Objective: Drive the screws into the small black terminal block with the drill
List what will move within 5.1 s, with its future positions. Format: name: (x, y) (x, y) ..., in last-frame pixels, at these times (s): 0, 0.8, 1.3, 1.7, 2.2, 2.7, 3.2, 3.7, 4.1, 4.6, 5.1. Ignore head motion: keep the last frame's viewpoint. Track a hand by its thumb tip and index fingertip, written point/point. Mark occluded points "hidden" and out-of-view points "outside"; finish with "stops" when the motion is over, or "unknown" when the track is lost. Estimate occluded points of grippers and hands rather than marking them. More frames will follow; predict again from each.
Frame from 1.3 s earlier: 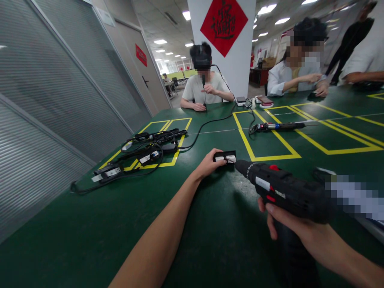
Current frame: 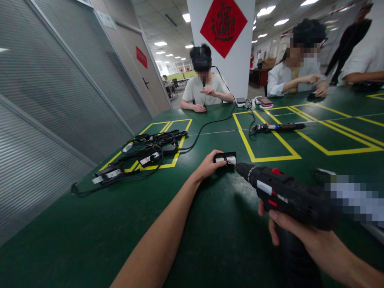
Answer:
black cordless drill: (288, 198) (284, 201) (284, 201) (284, 200) (284, 201) (282, 195) (249, 196) (255, 204) stops
left hand: (226, 163)/(224, 154) (226, 163)/(224, 154) (226, 163)/(225, 155) (226, 163)/(224, 154) (226, 163)/(224, 154) (226, 164)/(224, 154) (225, 164)/(223, 154) (226, 165)/(225, 155) (228, 164)/(228, 152) (232, 172)/(232, 159) (230, 168)/(232, 160)
right hand: (271, 207)/(263, 214) (269, 210)/(262, 216) (268, 209)/(262, 217) (268, 210)/(262, 220) (268, 210)/(262, 218) (271, 211)/(270, 178) (256, 213)/(254, 177) unknown

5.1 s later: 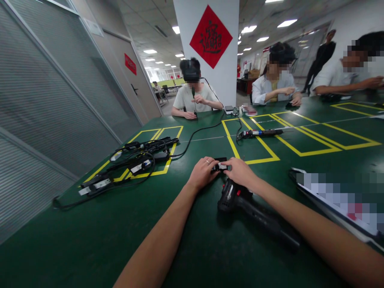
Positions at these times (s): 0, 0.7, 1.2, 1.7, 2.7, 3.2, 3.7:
black terminal block housing: (220, 164) (217, 165) (217, 165) (217, 165) (212, 164) (165, 189) (39, 255)
white terminal insert: (221, 166) (218, 167) (218, 166) (218, 166) (228, 153) (224, 155) (211, 162)
left hand: (219, 171)/(221, 164) (202, 166)/(201, 161) (136, 191)/(136, 188) unknown
right hand: (223, 169)/(222, 165) (225, 167)/(224, 164) (225, 167)/(225, 164) (225, 167)/(225, 164) (230, 158)/(231, 153) (228, 157)/(229, 154) (217, 165)/(215, 161)

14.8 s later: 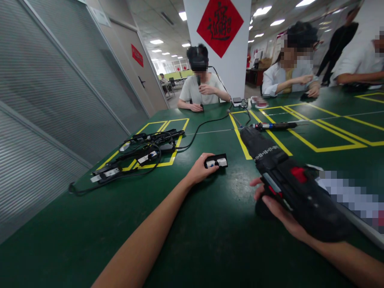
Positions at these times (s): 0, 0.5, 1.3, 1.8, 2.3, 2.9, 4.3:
black cordless drill: (289, 188) (282, 180) (253, 185) (142, 176) (181, 175) (189, 189) (185, 190)
black terminal block housing: (217, 162) (217, 160) (216, 161) (216, 161) (227, 156) hidden (229, 155)
white terminal insert: (217, 163) (218, 161) (217, 162) (217, 162) (227, 157) hidden (229, 156)
left hand: (218, 167)/(216, 156) (219, 165)/(217, 152) (250, 220)/(252, 182) (175, 177)/(176, 159) (195, 187)/(205, 172) (201, 205)/(212, 193) (191, 203)/(205, 197)
right hand: (266, 191)/(261, 194) (261, 194)/(259, 198) (244, 204)/(243, 178) (222, 164)/(222, 147) (228, 157)/(227, 149) unknown

